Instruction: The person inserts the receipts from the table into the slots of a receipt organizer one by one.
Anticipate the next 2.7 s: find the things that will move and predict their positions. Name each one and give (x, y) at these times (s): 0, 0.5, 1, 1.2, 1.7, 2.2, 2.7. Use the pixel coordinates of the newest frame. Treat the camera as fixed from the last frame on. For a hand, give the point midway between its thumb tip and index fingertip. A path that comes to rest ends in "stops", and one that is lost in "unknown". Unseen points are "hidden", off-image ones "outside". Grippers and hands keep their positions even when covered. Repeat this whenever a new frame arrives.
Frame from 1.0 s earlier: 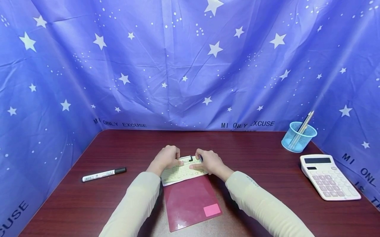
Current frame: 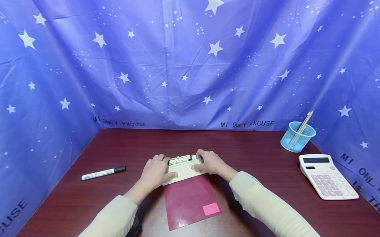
translucent red clipboard: (189, 190) (189, 189) (195, 183) (198, 180) (206, 174) (205, 171) (204, 169)
stack of pale yellow receipts: (183, 170) (183, 169) (193, 164) (197, 162) (206, 158) (204, 156) (203, 154)
left hand: (174, 168) (171, 175) (182, 169) (187, 166) unknown
right hand: (197, 165) (197, 171) (207, 170) (212, 168) (220, 163) (218, 161) (217, 159)

